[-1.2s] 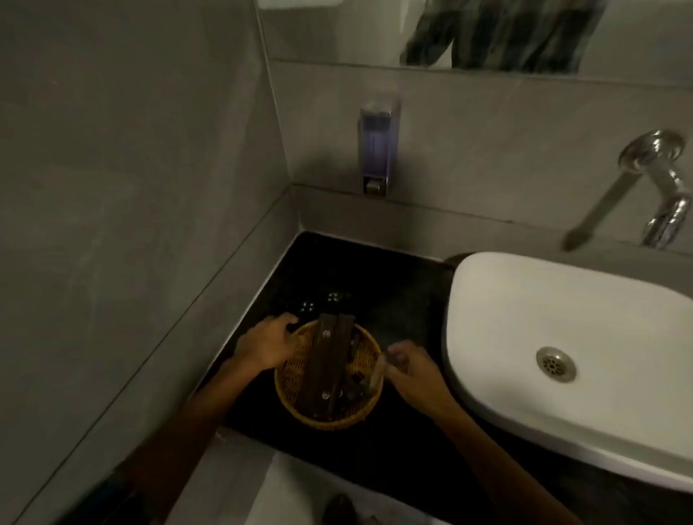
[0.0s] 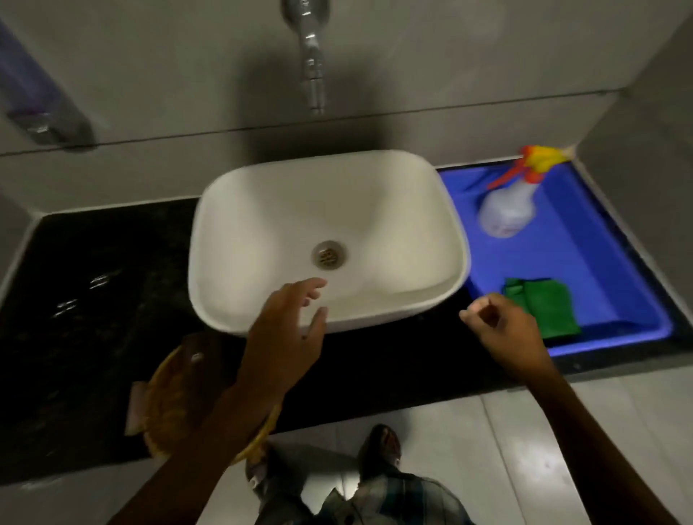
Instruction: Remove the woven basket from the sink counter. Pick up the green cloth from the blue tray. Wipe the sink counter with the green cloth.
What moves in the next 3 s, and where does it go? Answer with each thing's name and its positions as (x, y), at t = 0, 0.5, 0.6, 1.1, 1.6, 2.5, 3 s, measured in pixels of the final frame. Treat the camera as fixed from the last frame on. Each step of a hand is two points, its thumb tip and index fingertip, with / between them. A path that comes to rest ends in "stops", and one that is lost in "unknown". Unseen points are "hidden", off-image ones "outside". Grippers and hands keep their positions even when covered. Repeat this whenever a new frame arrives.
folded green cloth: (544, 306) (548, 302) (554, 303) (437, 241) (10, 369) (108, 260) (89, 230)
left hand: (325, 308)/(325, 282) (537, 334)/(540, 314) (533, 332)/(536, 314) (369, 227)/(379, 228) (18, 372)/outside (137, 283)/(131, 255) (117, 243)/(111, 221)
right hand: (462, 315)/(472, 318) (562, 304)/(584, 307) (555, 299)/(566, 306) (443, 244)/(422, 231) (35, 372)/(65, 338) (173, 264)/(191, 246) (175, 264)/(191, 246)

